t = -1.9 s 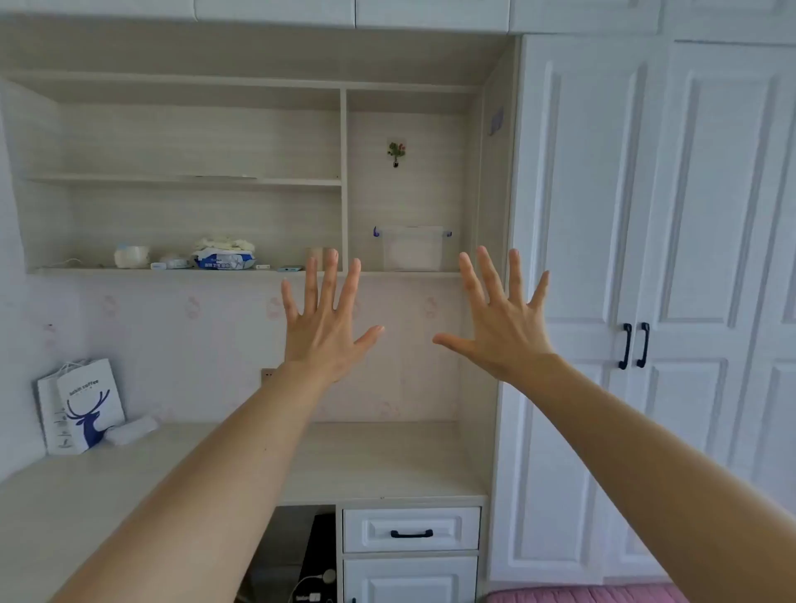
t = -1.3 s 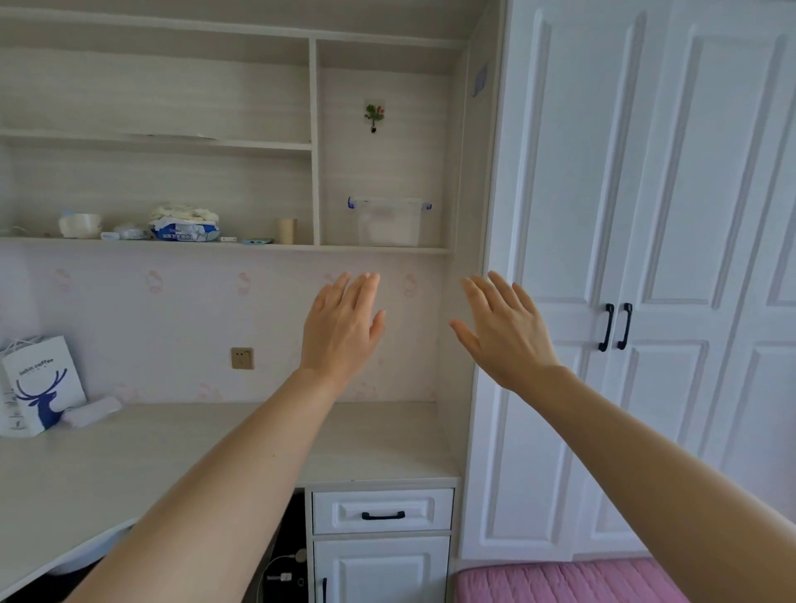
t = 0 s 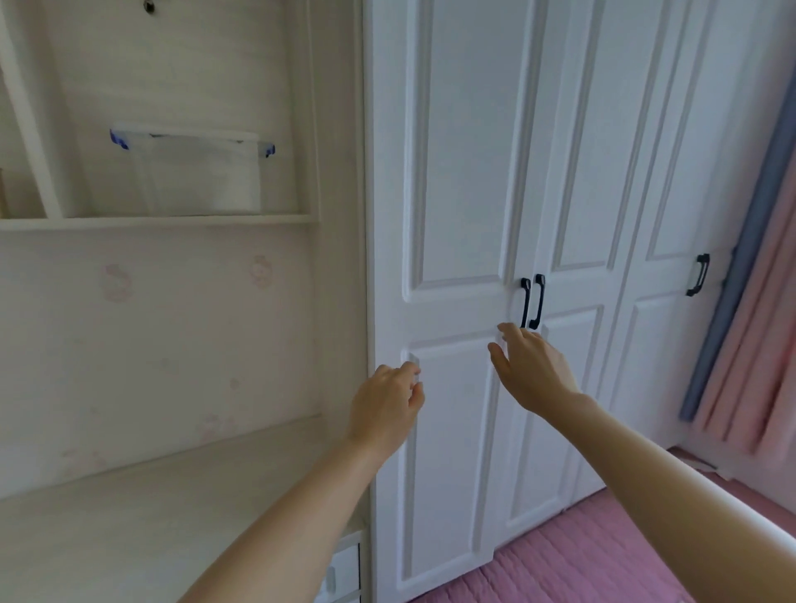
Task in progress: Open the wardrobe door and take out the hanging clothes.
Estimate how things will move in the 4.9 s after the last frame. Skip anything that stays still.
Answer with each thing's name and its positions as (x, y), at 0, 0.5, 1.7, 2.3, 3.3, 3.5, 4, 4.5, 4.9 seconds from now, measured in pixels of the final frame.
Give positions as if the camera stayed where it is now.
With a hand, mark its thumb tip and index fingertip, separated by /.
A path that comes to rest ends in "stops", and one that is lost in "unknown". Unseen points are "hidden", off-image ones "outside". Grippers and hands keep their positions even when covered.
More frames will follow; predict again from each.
white wardrobe door with black handle: (458, 267) (458, 267) (446, 270) (451, 276) (472, 298) (460, 303) (433, 310) (393, 324) (383, 322)
left hand: (417, 375)/(419, 364) (489, 326)/(487, 317) (538, 313)/(533, 296) (553, 324)/(553, 318) (565, 404)/(566, 397) (555, 419)/(553, 407) (537, 464)/(495, 423) (463, 486)/(425, 435) (469, 483)/(434, 426)
right hand: (495, 343)/(503, 331) (531, 283)/(535, 281) (534, 249)/(533, 253) (565, 263)/(562, 259) (605, 315)/(612, 303) (590, 334)/(592, 318) (531, 368)/(522, 322) (461, 388)/(456, 323) (469, 395)/(457, 337)

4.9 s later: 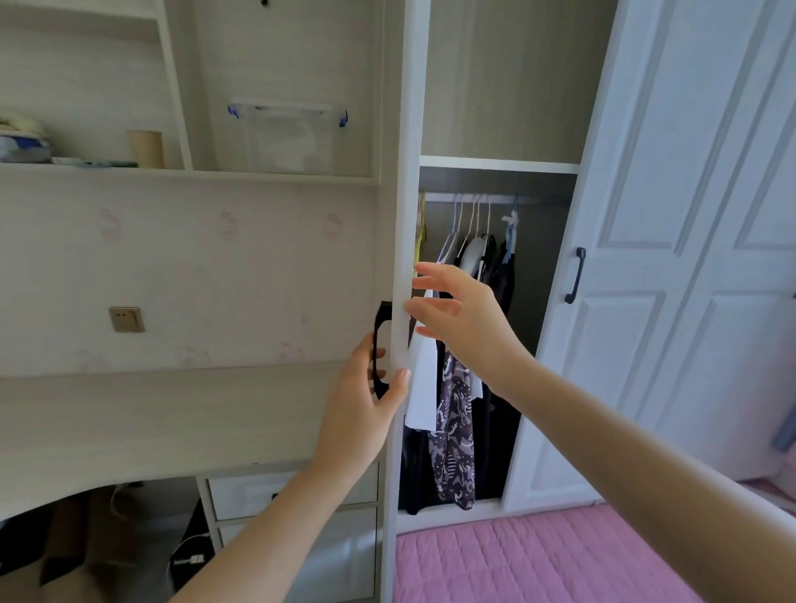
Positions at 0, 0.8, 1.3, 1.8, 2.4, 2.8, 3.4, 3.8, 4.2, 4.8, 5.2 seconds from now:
white wardrobe door with black handle: (402, 267) (331, 244) stops
white printed T-shirt on blue hanger: (423, 373) (423, 373) (423, 373) (423, 373) (461, 300) (474, 291) (484, 275) (480, 264) (491, 272) (516, 310) (546, 367)
dark gray shirt on pink hanger: hidden hidden hidden (445, 317) (443, 309) (477, 317) (482, 319) (476, 309) (482, 317) (512, 352) (563, 417)
left hand: (407, 370)/(391, 327) (492, 358)/(493, 334) (471, 283)/(476, 273) (438, 264)/(434, 267) (443, 271)/(442, 280) (453, 258)/(452, 265) (456, 244)/(461, 252) (456, 233)/(459, 246) (468, 239)/(471, 253) (486, 266)/(492, 277) (522, 302)/(525, 306)
right hand: (407, 299)/(414, 261) (530, 324)/(525, 306) (513, 279)/(514, 273) (474, 256)/(475, 264) (450, 260)/(451, 262) (482, 259)/(480, 262) (481, 256)/(474, 256) (481, 242)/(474, 238) (492, 249)/(484, 245) (519, 277)/(507, 271) (557, 314)/(541, 310)

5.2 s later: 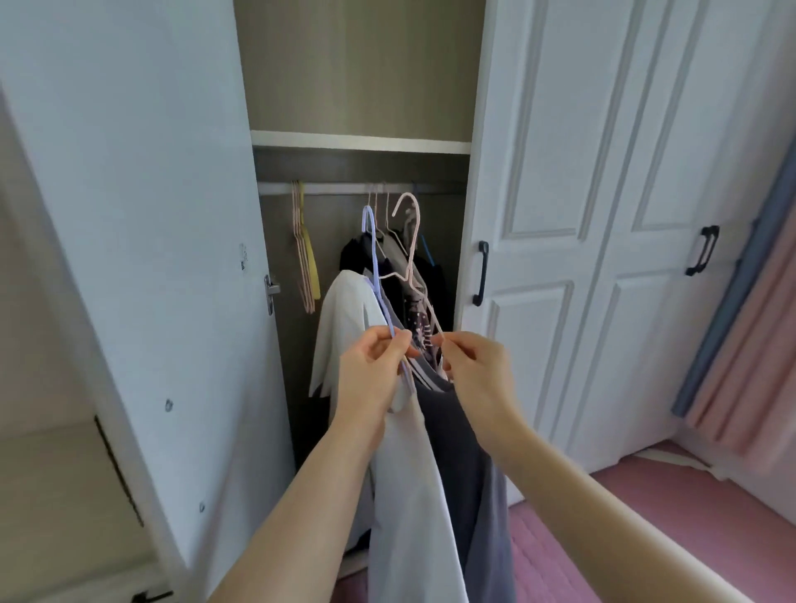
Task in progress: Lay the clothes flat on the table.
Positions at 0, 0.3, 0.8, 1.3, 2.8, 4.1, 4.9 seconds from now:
white printed T-shirt on blue hanger: (404, 479) (436, 567) outside outside outside hidden outside
dark gray shirt on pink hanger: (466, 485) outside outside hidden hidden hidden hidden
left hand: (404, 329)/(410, 334) (443, 423)/(447, 431) outside outside unknown
right hand: (450, 342)/(429, 337) (475, 436)/(451, 453) outside unknown

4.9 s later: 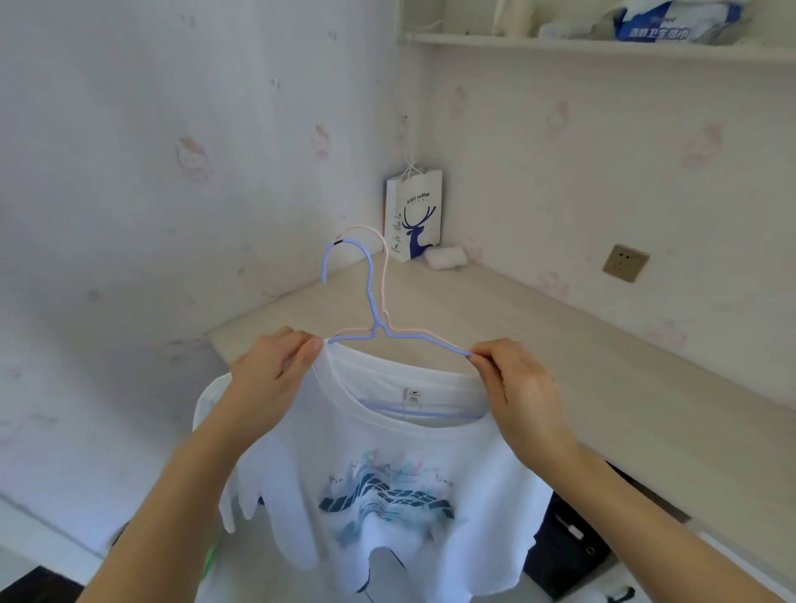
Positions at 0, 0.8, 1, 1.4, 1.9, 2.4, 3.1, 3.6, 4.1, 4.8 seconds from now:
white printed T-shirt on blue hanger: (388, 491) (344, 359) (348, 346) (364, 321) (375, 362) (372, 395) (369, 403) (370, 393) (375, 384) (374, 384)
left hand: (314, 339)/(317, 362) (308, 208)/(316, 217) (311, 196)/(318, 204) (337, 188)/(342, 197) (354, 245)/(360, 248) (349, 281)/(356, 280) (340, 288)/(339, 288) (335, 286)/(339, 285) (345, 276)/(345, 274) (346, 281)/(348, 269)
right hand: (477, 356)/(471, 359) (409, 220)/(408, 227) (407, 206)/(404, 210) (414, 199)/(410, 200) (415, 250)/(413, 251) (414, 283)/(412, 285) (434, 299)/(433, 298) (437, 298)/(433, 292) (441, 287)/(433, 279) (433, 281)/(435, 277)

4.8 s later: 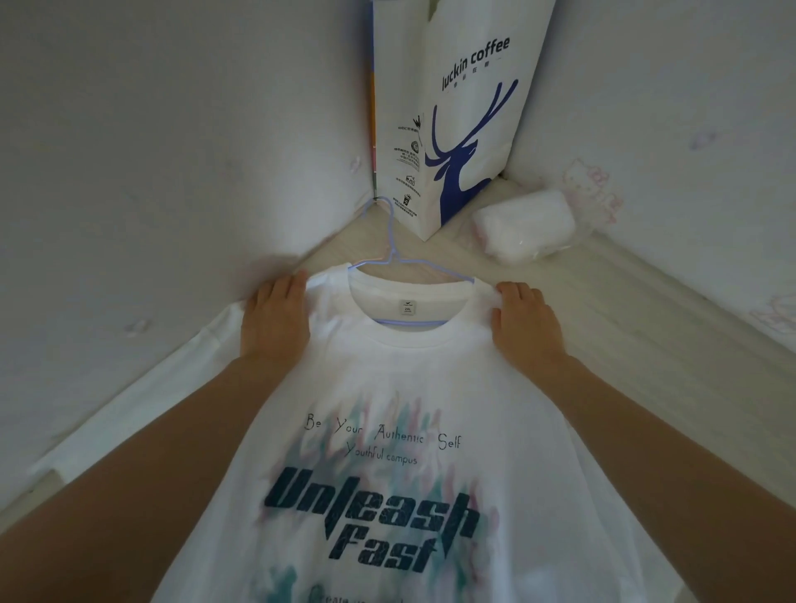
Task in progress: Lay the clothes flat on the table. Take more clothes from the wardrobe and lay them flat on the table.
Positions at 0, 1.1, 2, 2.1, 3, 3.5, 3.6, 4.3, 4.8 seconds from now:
left hand: (293, 315)/(296, 281) outside unknown
right hand: (503, 309)/(505, 291) outside unknown

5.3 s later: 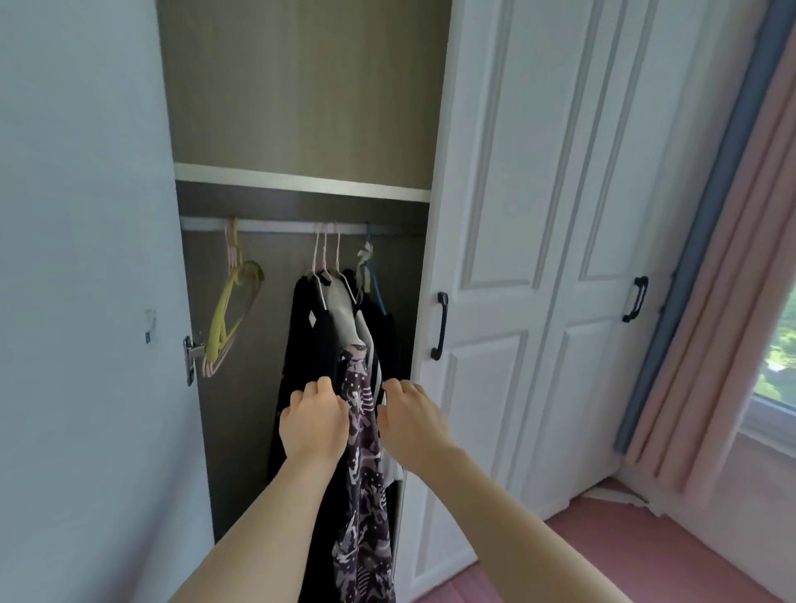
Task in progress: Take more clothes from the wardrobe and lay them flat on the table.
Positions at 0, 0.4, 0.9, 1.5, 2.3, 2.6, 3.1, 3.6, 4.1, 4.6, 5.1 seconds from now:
black shirt on pink hanger: (305, 373) (305, 373) (305, 432) (300, 413) (294, 408) (297, 434) (313, 507) outside outside outside outside
gray and purple patterned garment on pink hanger: (362, 454) (362, 454) (344, 409) (344, 399) (348, 380) (352, 406) (392, 474) outside outside outside hidden
left hand: (337, 395)/(329, 384) (337, 335)/(326, 332) (312, 322)/(304, 316) (318, 301)/(317, 297) (294, 279)/(297, 286) (304, 301)/(308, 304) (336, 353)/(341, 349) (397, 468)/(406, 462) outside outside unknown
right hand: (385, 401)/(386, 396) (372, 336)/(374, 336) (328, 314)/(343, 310) (336, 309)/(340, 300) (343, 288)/(343, 285) (352, 315)/(348, 309) (394, 384)/(382, 379) (444, 493)/(431, 502) outside outside unknown

